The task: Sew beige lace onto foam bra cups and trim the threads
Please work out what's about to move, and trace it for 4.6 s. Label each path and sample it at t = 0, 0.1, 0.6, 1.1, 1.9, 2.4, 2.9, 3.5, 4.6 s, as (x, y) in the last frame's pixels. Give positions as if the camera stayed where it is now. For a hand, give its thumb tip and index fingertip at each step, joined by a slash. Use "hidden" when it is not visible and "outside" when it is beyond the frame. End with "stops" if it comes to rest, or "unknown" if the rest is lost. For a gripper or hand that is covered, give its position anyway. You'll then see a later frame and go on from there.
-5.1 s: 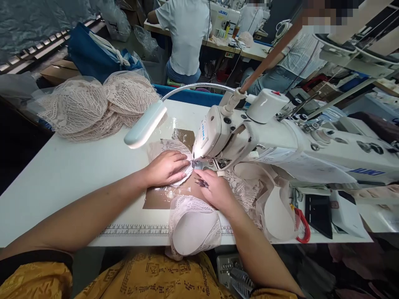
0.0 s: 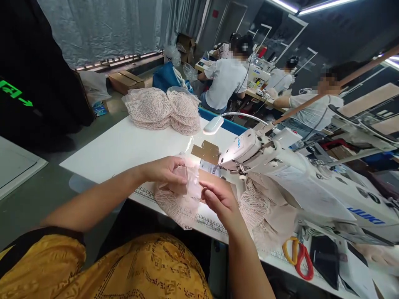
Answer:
beige lace bra cup: (190, 173) (189, 173) (182, 169) (187, 163) (192, 166) (206, 210) (186, 231) (200, 246) (211, 201)
beige lace bra cup: (177, 205) (176, 206) (173, 209) (157, 206) (135, 149) stops
black thread snips: (204, 189) (199, 185) (191, 180) (228, 195) (243, 205) stops
left hand: (190, 182)/(196, 174) (189, 186)/(192, 178) (186, 192)/(192, 186) (179, 179)/(172, 184) (185, 170)/(184, 173) (189, 202)/(194, 196) (181, 258)/(200, 231) (176, 265)/(204, 236) (210, 188)/(191, 194)
right hand: (206, 191)/(198, 184) (201, 186)/(194, 181) (191, 180)/(192, 189) (225, 194)/(222, 189) (195, 237)/(185, 236) (227, 211)/(220, 202) (194, 252)/(186, 251) (197, 231)/(190, 232) (220, 218)/(213, 217)

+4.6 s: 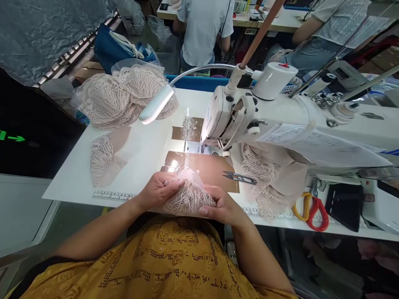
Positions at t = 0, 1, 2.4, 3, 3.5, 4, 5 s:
beige lace bra cup: (187, 195) (189, 180) (173, 200) (178, 202) (181, 203) (182, 184) (184, 161)
left hand: (184, 181)/(166, 193) (152, 233)/(151, 240) (178, 187)/(175, 193) (186, 192)/(184, 193) (190, 192)/(186, 193) unknown
right hand: (198, 213)/(196, 210) (198, 177)/(200, 176) (188, 178)/(183, 181) (188, 184)/(190, 190) (189, 184)/(193, 190) (208, 175)/(205, 170) (208, 169)/(198, 164)

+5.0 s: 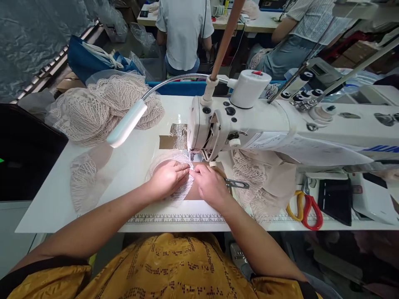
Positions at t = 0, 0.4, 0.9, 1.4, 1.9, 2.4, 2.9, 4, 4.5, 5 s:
beige lace bra cup: (171, 174) (172, 167) (171, 162) (166, 160) (137, 177) (137, 177) (137, 177) (119, 180) (89, 185) (89, 185)
beige lace bra cup: (89, 178) (89, 178) (89, 178) (89, 178) (82, 174) (97, 195) (170, 223) hidden (158, 219) (177, 211)
left hand: (189, 175)/(192, 171) (189, 166)/(192, 163) (187, 164)/(193, 158) (184, 164)/(188, 153) (107, 158)/(102, 150) (80, 208)/(92, 206) (144, 199)/(150, 207) (122, 191)/(123, 181) (154, 241)/(166, 224) (146, 195)/(149, 193)
right hand: (198, 178)/(189, 173) (199, 172)/(190, 167) (199, 173)/(190, 164) (197, 171)/(190, 164) (195, 173)/(191, 167) (166, 217)/(165, 186) (185, 237)/(177, 209) unknown

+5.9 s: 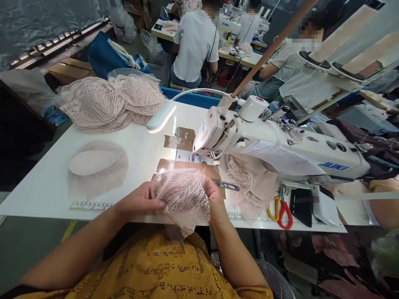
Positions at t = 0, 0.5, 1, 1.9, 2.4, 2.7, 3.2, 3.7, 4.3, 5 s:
beige lace bra cup: (183, 198) (180, 196) (187, 192) (174, 206) (177, 207) (181, 208) (182, 212) (186, 212) (192, 211) (188, 215)
left hand: (168, 206)/(175, 202) (163, 178)/(174, 183) (171, 233)/(174, 243) (178, 196)/(177, 194) (183, 188)/(179, 192) (183, 190)/(177, 195) (185, 194)/(176, 200) (190, 192)/(181, 198) (196, 198)/(192, 198) (196, 195)/(186, 200)
right hand: (191, 189)/(194, 184) (201, 186)/(195, 190) (205, 179)/(202, 176) (182, 187)/(185, 193) (185, 188)/(186, 193) (185, 190)/(189, 194) (188, 197)/(189, 197) (192, 199)/(190, 194) (197, 194)/(197, 197) (194, 192)/(195, 194)

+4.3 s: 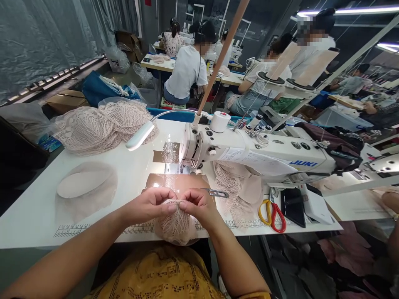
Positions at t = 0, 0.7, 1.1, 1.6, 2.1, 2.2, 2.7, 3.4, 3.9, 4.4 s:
beige lace bra cup: (175, 222) (172, 226) (134, 173) (161, 181) (161, 183) (161, 183) (162, 173) (163, 170) (162, 196) (165, 200)
left hand: (177, 207)/(175, 209) (179, 205)/(171, 212) (131, 160)/(129, 164) (178, 192)/(178, 194) (179, 183)/(178, 185) (178, 183)/(179, 183) (178, 176)/(181, 173) (173, 172)/(179, 168) (161, 189)/(170, 191) (173, 191)/(179, 182)
right hand: (178, 204)/(181, 207) (177, 202)/(180, 205) (197, 191)/(195, 190) (188, 187)/(180, 185) (188, 188)/(180, 185) (188, 188)/(179, 182) (189, 184)/(180, 177) (189, 185)/(180, 176) (189, 185)/(180, 185) (185, 186)/(179, 181)

